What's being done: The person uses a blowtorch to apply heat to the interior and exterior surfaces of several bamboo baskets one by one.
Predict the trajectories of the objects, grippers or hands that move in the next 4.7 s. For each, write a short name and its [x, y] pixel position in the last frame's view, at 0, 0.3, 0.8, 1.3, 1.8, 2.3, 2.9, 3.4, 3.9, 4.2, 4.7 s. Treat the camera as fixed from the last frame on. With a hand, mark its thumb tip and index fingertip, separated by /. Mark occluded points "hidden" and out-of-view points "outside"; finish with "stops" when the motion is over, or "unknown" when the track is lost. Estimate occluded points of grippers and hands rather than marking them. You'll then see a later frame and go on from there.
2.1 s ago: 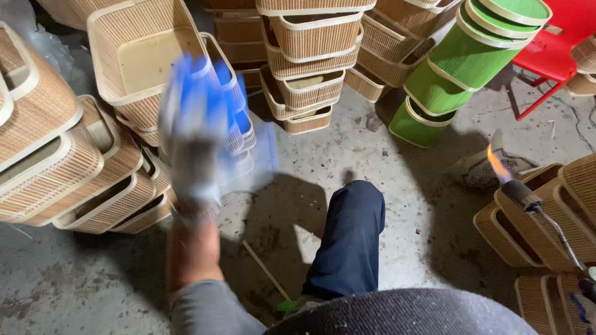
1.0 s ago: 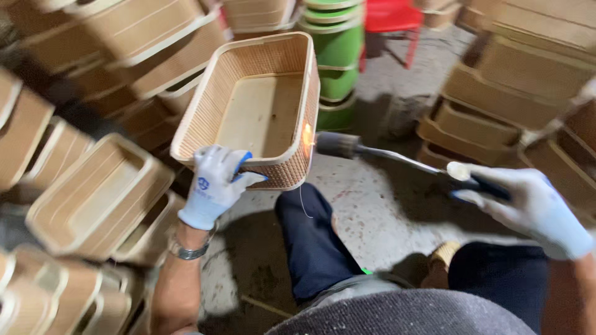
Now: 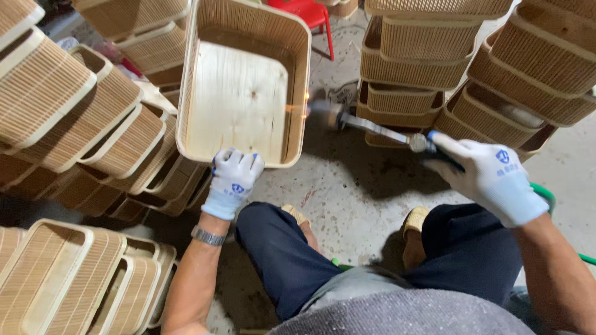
gas blowtorch with green hose: [380, 131] [372, 145] [402, 72] [400, 62] [368, 71] [366, 103] [401, 117] [373, 68] [375, 80] [355, 107] [327, 153]
deep rectangular bamboo basket: [244, 86] [242, 83] [264, 94] [292, 114] [314, 126] [315, 123] [302, 114] [329, 125] [363, 148] [363, 169] [329, 128]
left hand: [256, 166]/[256, 160] [255, 159]/[255, 155] [263, 175]/[267, 165] [281, 186]/[283, 184] [301, 193]/[301, 191] [310, 186]/[311, 184] [311, 178]/[310, 174] [355, 194]/[352, 190] [317, 152]/[285, 137] [308, 162]/[314, 168] [291, 157]/[297, 155]
right hand: [431, 171]/[430, 140] [425, 180]/[424, 146] [442, 104]/[436, 89] [443, 92]/[440, 80] [401, 91]/[405, 73] [404, 129]/[402, 110] [442, 143]/[441, 126] [372, 122]/[399, 117] [400, 129]/[411, 119] [386, 141]/[398, 128] [354, 173]/[361, 164]

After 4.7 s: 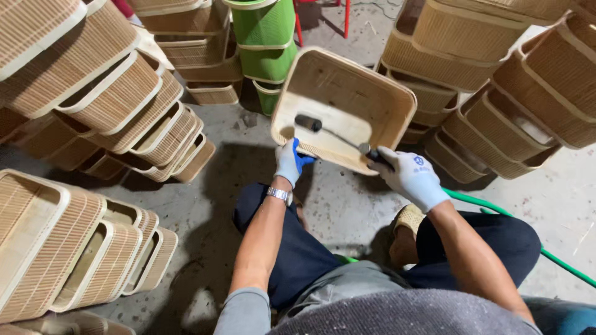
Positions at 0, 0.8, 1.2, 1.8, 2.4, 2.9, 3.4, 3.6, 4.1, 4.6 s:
gas blowtorch with green hose: [343, 139] [374, 132] [370, 109] [405, 106] [397, 113] [405, 107] [409, 105] [407, 105] [428, 108] [423, 126]
deep rectangular bamboo basket: [343, 110] [285, 77] [297, 87] [295, 89] [291, 92] [293, 94] [301, 95] [303, 102] [306, 107] [306, 119]
left hand: [295, 136]/[302, 134] [263, 129]/[261, 123] [271, 130]/[269, 124] [270, 132]/[271, 127] [269, 134]/[267, 128] [269, 134]/[268, 127] [263, 128]/[264, 124] [262, 123]/[260, 123] [266, 97]/[262, 87] [301, 82]/[304, 70]
right hand: [371, 165]/[377, 156] [400, 160]/[412, 150] [390, 139]/[402, 130] [422, 145]/[438, 126] [421, 145]/[434, 137] [427, 142]/[439, 130] [433, 140]/[441, 128] [430, 138]/[438, 130] [454, 149]/[460, 133] [455, 168]/[462, 150]

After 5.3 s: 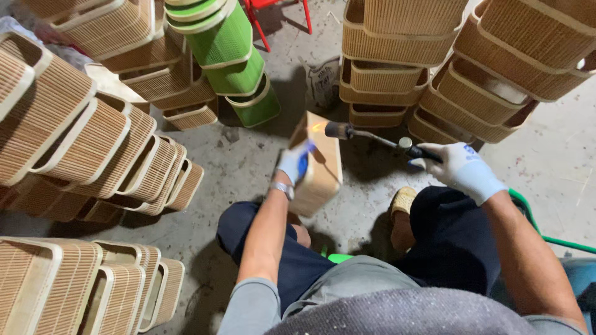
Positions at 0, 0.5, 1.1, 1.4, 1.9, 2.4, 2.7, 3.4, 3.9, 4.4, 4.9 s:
gas blowtorch with green hose: [378, 139] [398, 153] [370, 158] [358, 137] [404, 107] [429, 95] [428, 106] [441, 94] [441, 82] [421, 63] [397, 78]
deep rectangular bamboo basket: [315, 164] [328, 194] [306, 136] [312, 143] [297, 148] [298, 148] [290, 143] [284, 136] [260, 138] [237, 106] [241, 101]
left hand: [309, 144]/[311, 151] [336, 190]/[329, 192] [275, 141]/[283, 154] [270, 150]/[279, 157] [261, 152]/[262, 156] [242, 152]/[245, 157] [237, 151]/[240, 159] [218, 152]/[224, 160] [209, 160]/[222, 154] [212, 159]/[228, 145] [205, 158]/[222, 140]
right hand: [416, 165]/[417, 151] [434, 180]/[437, 168] [411, 181]/[411, 162] [398, 161]/[398, 141] [455, 134]/[450, 116] [495, 126]/[486, 105] [491, 136]/[484, 115] [495, 127]/[496, 112] [507, 120]/[502, 100] [478, 109]/[476, 83] [443, 120]/[446, 93]

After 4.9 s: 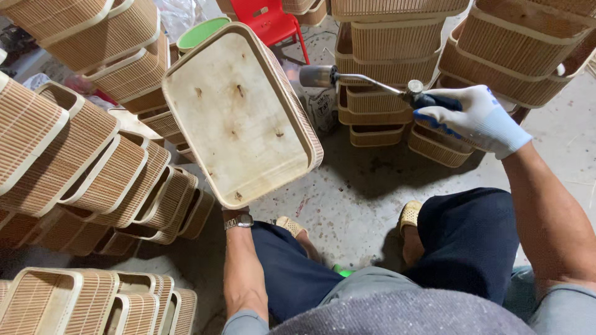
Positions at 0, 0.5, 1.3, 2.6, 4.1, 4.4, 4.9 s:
gas blowtorch with green hose: [377, 83] [371, 103] [361, 112] [372, 130] [381, 82] [360, 149] [377, 124]
deep rectangular bamboo basket: [242, 115] [237, 115] [252, 114] [252, 100] [286, 126] [275, 124] [285, 161]
left hand: [211, 169]/[226, 152] [215, 166]/[230, 149] [217, 169]/[227, 161] [225, 154]/[235, 142] [239, 137]/[244, 155] [236, 139]/[248, 140] [282, 157]/[279, 164]
right hand: [420, 116]/[422, 93] [418, 135]/[418, 118] [397, 138]/[397, 119] [418, 160]/[418, 139] [434, 115]/[429, 95] [411, 166]/[405, 150] [409, 152]/[414, 134]

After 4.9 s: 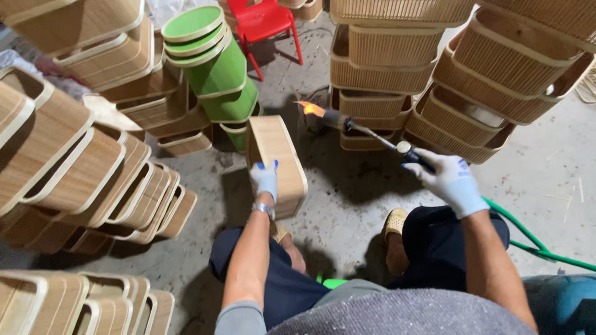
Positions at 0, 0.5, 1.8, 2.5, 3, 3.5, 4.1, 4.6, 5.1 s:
gas blowtorch with green hose: [377, 137] [385, 144] [387, 149] [371, 148] [358, 143] [344, 136] [309, 167] [341, 167] [349, 146]
deep rectangular bamboo basket: [277, 166] [259, 59] hidden hidden hidden hidden hidden hidden hidden
shallow rectangular bamboo basket: [34, 303] [34, 303] [34, 303] [34, 303] outside outside [114, 203] [180, 159] [187, 154]
left hand: [274, 161]/[270, 168] [268, 86]/[261, 95] unknown
right hand: [408, 169]/[415, 150] [414, 168]/[418, 162] [416, 169]/[418, 160] [398, 169]/[401, 156] unknown

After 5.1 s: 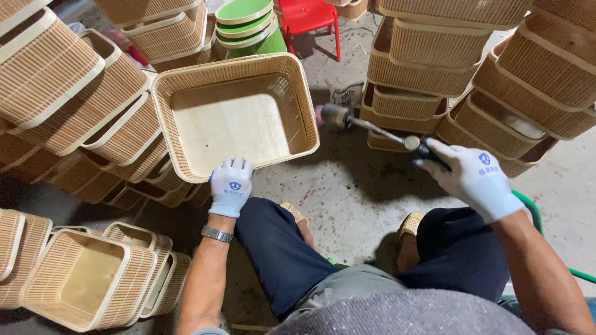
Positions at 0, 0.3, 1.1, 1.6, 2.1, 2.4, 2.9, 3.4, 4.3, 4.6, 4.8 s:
gas blowtorch with green hose: [382, 132] [382, 115] [375, 89] [323, 82] [374, 92] [376, 110] [347, 92] [380, 78] [388, 90] [359, 128] [369, 124]
shallow rectangular bamboo basket: [235, 117] [242, 121] [270, 121] [301, 121] [301, 117] [290, 113] [322, 119] [333, 129] [354, 169] [333, 146] [324, 143]
left hand: [245, 171]/[246, 169] [250, 173]/[250, 172] [269, 174]/[270, 172] [292, 174]/[294, 172] [296, 171]/[297, 168] [290, 166]/[291, 162] [319, 170]/[319, 168] [345, 187]/[339, 182] [317, 160]/[316, 162] [302, 163]/[302, 160] [299, 166]/[299, 165]
right hand: [420, 168]/[424, 144] [417, 148]/[423, 127] [412, 118]/[417, 101] [363, 107]/[362, 90] [409, 118]/[419, 106] [410, 133]/[423, 124] [376, 131]/[385, 114] [388, 130]/[414, 126] [413, 130]/[428, 117] [387, 162]/[394, 141] [392, 158]/[401, 142]

